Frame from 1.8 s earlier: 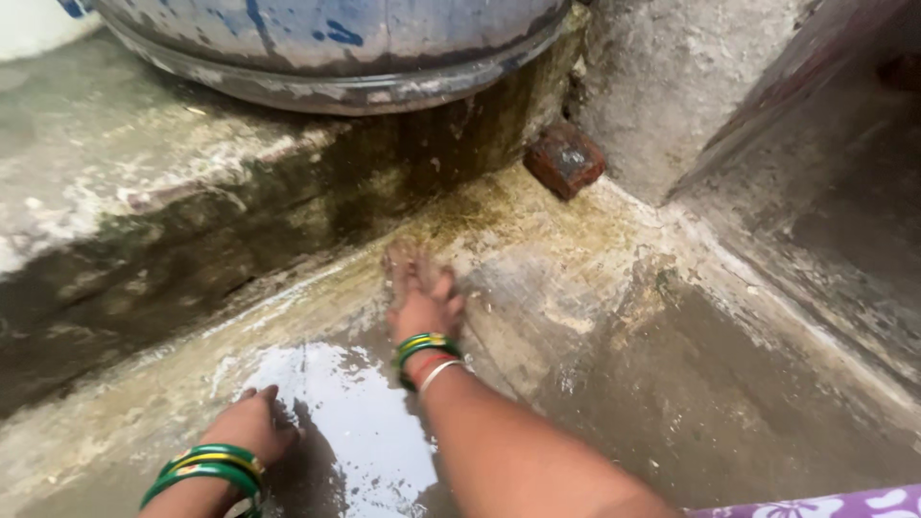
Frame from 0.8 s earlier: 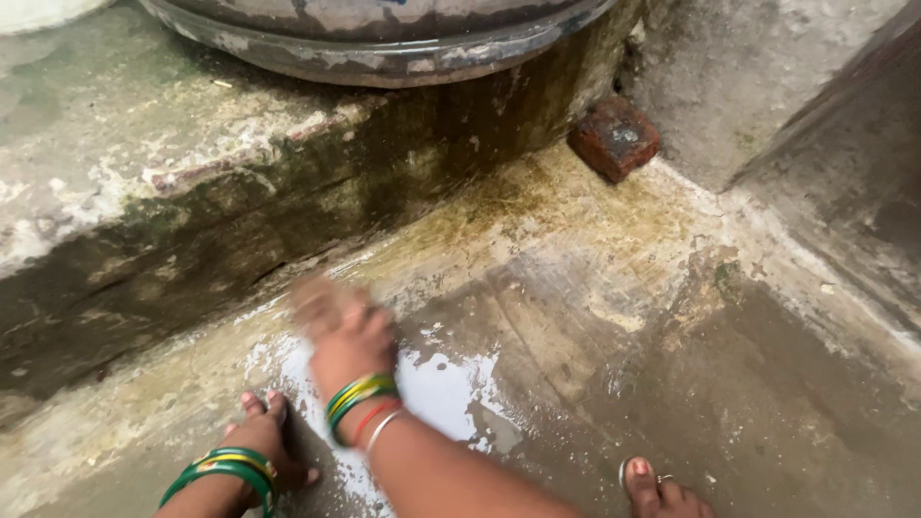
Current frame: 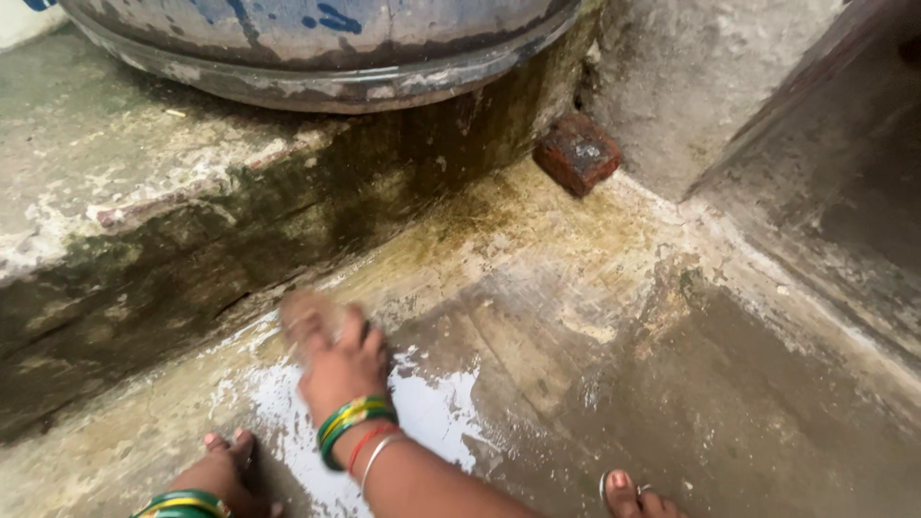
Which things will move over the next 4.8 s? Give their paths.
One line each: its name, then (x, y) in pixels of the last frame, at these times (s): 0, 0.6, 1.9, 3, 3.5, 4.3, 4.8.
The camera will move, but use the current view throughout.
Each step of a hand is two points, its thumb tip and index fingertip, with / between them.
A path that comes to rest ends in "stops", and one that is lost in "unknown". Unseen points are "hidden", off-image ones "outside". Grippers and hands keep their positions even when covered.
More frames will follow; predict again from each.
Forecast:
oval wooden scrub brush with white bristles: (309, 324) (394, 272) (459, 249) (377, 170) (141, 270) (121, 285) (191, 279)
left hand: (272, 512)/(241, 431) (261, 493)/(233, 427) (292, 496)/(245, 437) (101, 308)/(131, 261) (28, 305)/(60, 287) outside outside/(12, 317)
right hand: (316, 377)/(317, 322) (384, 317)/(402, 284) (440, 295)/(464, 257) (333, 203)/(420, 154) (141, 328)/(197, 209) (131, 344)/(181, 244) (148, 330)/(239, 261)

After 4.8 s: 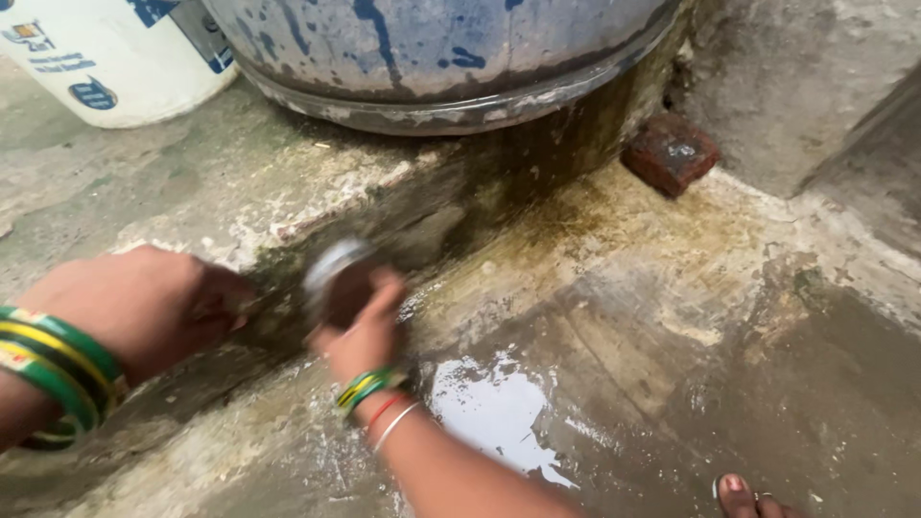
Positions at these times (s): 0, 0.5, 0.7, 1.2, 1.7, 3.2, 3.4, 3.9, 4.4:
oval wooden scrub brush with white bristles: (344, 285) (440, 260) (364, 284) (420, 259) (291, 312) (263, 340) (359, 285) (251, 338) (199, 323)
left hand: (230, 327)/(242, 315) (195, 326)/(217, 311) (215, 323)/(236, 306) (212, 330)/(232, 308) (213, 330)/(203, 327) (165, 334)/(187, 311) (147, 340)/(166, 326) (124, 343)/(135, 331) (50, 354)/(83, 327)
right hand: (313, 327)/(380, 269) (406, 269)/(475, 245) (323, 291)/(409, 287) (395, 252)/(461, 262) (267, 302)/(362, 282) (270, 316)/(320, 331) (364, 259)/(403, 284) (221, 340)/(318, 318) (186, 368)/(235, 270)

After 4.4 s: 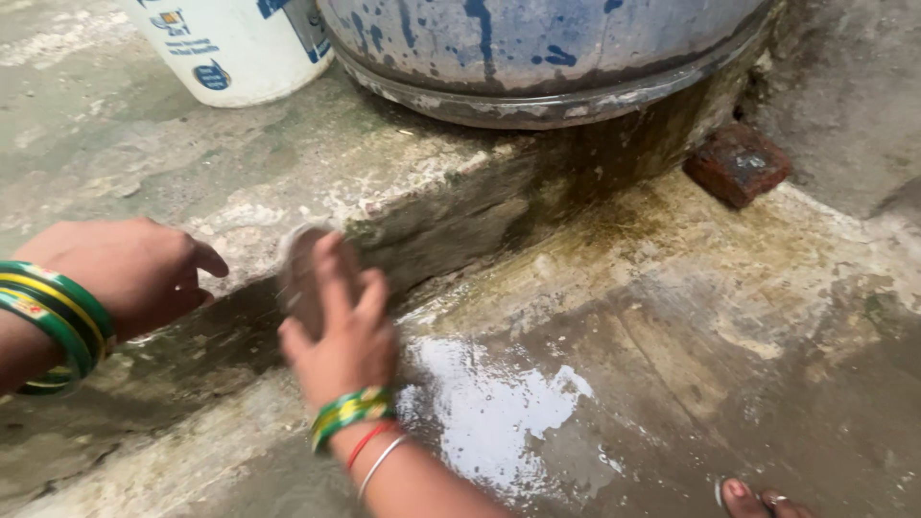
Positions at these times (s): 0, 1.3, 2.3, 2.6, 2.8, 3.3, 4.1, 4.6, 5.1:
oval wooden scrub brush with white bristles: (314, 281) (249, 308) (210, 197) (215, 143) (147, 155) (368, 202) (205, 297) (226, 312) (212, 325)
left hand: (197, 292)/(217, 274) (134, 315)/(152, 295) (43, 258)/(76, 213) outside outside (67, 419)/(49, 367) (160, 358)/(139, 339) (164, 353)/(163, 356) (175, 378)/(167, 375)
right hand: (297, 320)/(348, 235) (255, 367)/(246, 282) (298, 256)/(151, 111) (307, 256)/(200, 4) (264, 294)/outside (314, 303)/(401, 136) (202, 367)/(240, 245) (249, 365)/(246, 275) (192, 372)/(252, 296)

